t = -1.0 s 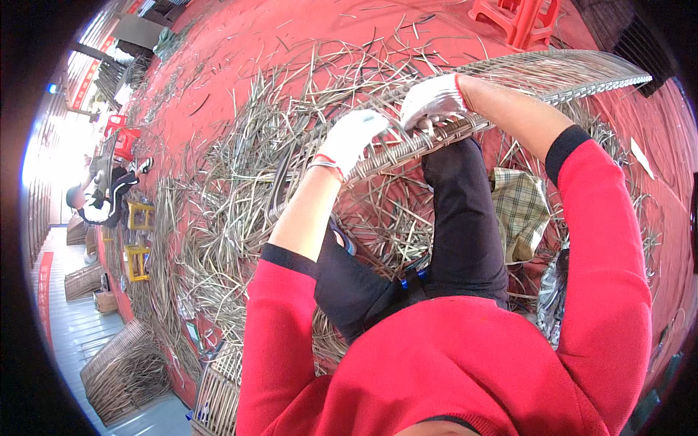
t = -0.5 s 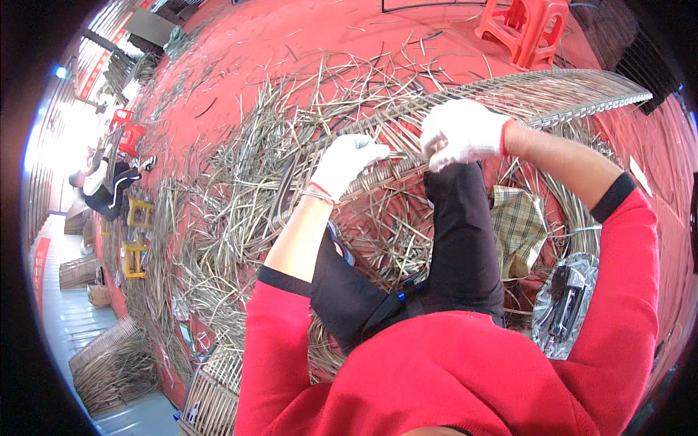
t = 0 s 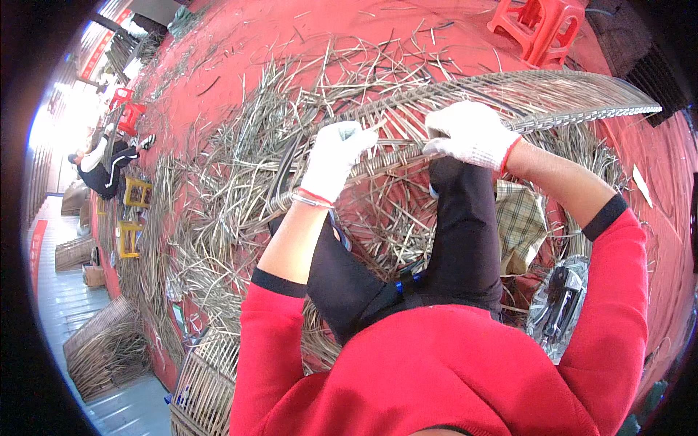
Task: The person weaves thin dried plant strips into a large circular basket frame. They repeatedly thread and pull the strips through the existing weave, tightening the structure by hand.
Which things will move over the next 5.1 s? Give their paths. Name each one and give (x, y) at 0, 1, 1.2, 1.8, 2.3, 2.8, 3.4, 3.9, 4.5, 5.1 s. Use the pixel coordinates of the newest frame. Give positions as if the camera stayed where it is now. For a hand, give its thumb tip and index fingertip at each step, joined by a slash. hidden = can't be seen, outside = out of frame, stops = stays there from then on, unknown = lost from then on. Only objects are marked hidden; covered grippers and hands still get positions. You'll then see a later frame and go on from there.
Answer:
large curved woven basket frame: (458, 114) (417, 131) (404, 136) (411, 129) (414, 129) (404, 131) (391, 142) (401, 131) (403, 134) (389, 139)
thin dried weaving strip: (395, 142) (346, 190) (337, 148) (374, 137) (368, 134) (347, 173) (276, 175) (338, 148) (335, 148) (314, 194)
left hand: (377, 136)/(363, 151) (311, 206)/(298, 219) (298, 149)/(275, 142) (361, 143)/(361, 139) (360, 141)/(366, 145) (319, 187)/(333, 183) (240, 167)/(224, 159) (335, 161)/(331, 154) (325, 150)/(331, 151) (304, 212)/(309, 209)
right hand: (429, 145)/(437, 135) (414, 160)/(412, 145) (364, 161)/(361, 154) (378, 137)/(385, 133) (375, 143)/(381, 146) (384, 178)/(384, 151) (332, 177)/(327, 171) (344, 148)/(351, 144) (338, 150)/(345, 154) (356, 185)/(350, 162)

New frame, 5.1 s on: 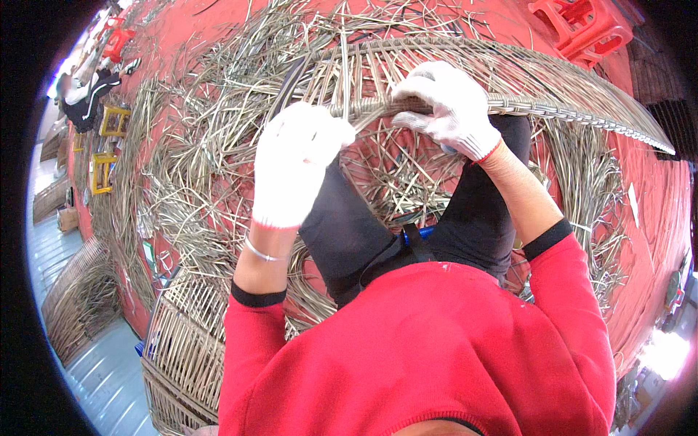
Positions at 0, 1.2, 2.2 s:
large curved woven basket frame: (449, 78) (427, 80) (417, 75)
thin dried weaving strip: (353, 118) (340, 74) (302, 128)
left hand: (334, 139)/(343, 135) (327, 95)/(335, 90) (292, 126)/(283, 148)
right hand: (397, 119)/(398, 91) (342, 88)/(352, 80) (364, 129)/(361, 100)

